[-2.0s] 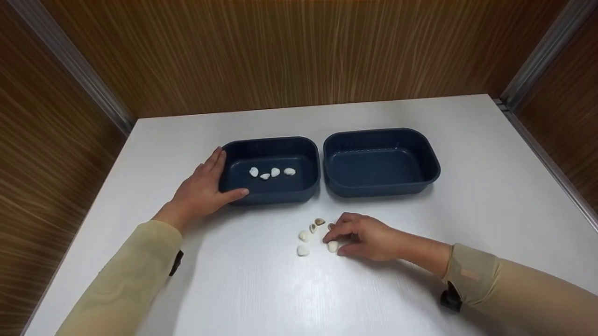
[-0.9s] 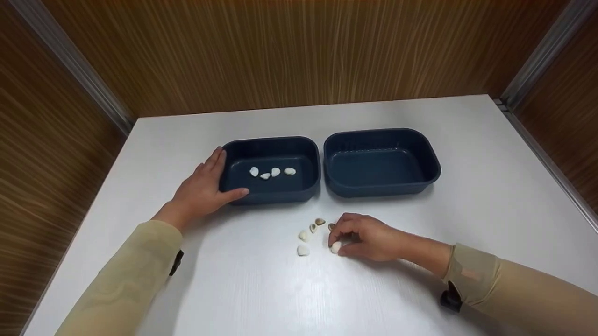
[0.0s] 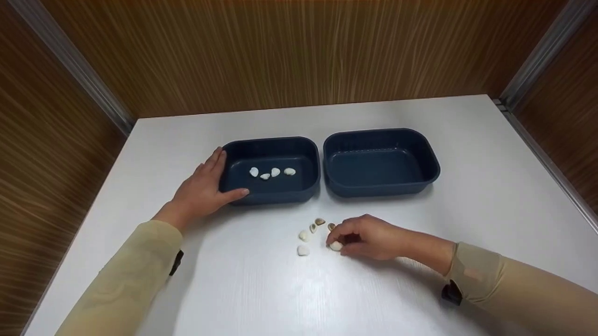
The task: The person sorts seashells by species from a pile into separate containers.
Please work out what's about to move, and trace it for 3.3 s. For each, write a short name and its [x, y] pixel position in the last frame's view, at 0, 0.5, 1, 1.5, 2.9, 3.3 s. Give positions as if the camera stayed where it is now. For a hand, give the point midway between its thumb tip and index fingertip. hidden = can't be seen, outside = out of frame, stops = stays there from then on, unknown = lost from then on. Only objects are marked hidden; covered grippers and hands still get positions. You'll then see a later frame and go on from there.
oval white seashell: [335, 245] [339, 247] [338, 244] [319, 204] [274, 165] [274, 175]
right hand: [341, 246] [345, 247] [344, 246] [325, 205] [278, 165] [279, 164]

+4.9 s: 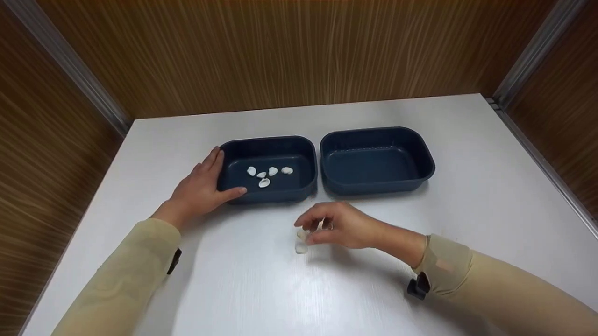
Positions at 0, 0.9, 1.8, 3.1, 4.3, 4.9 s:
right hand: [306, 231] [309, 250] [307, 253] [309, 256] [313, 257] [317, 251]

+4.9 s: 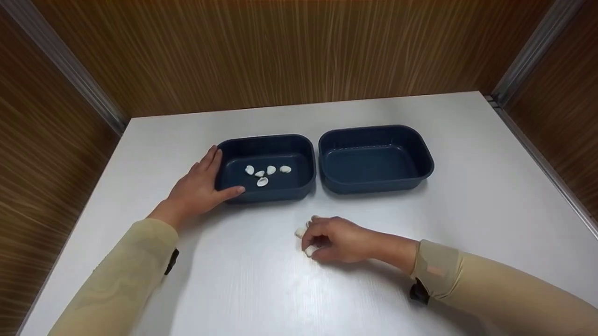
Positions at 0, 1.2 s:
white seashell: [310, 250] [277, 168]
right hand: [316, 250] [281, 168]

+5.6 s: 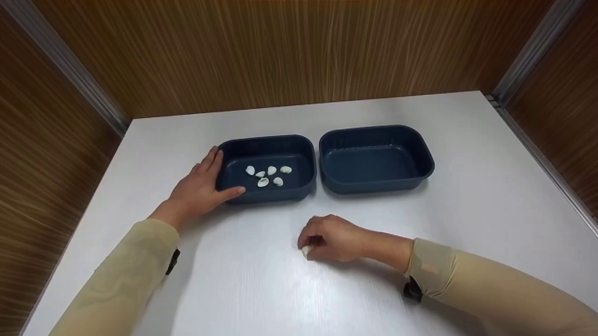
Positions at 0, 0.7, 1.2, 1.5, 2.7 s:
cream-white seashell: [306, 250] [307, 253] [305, 251] [306, 251] [295, 193]
right hand: [311, 249] [312, 254] [309, 251] [310, 251] [298, 195]

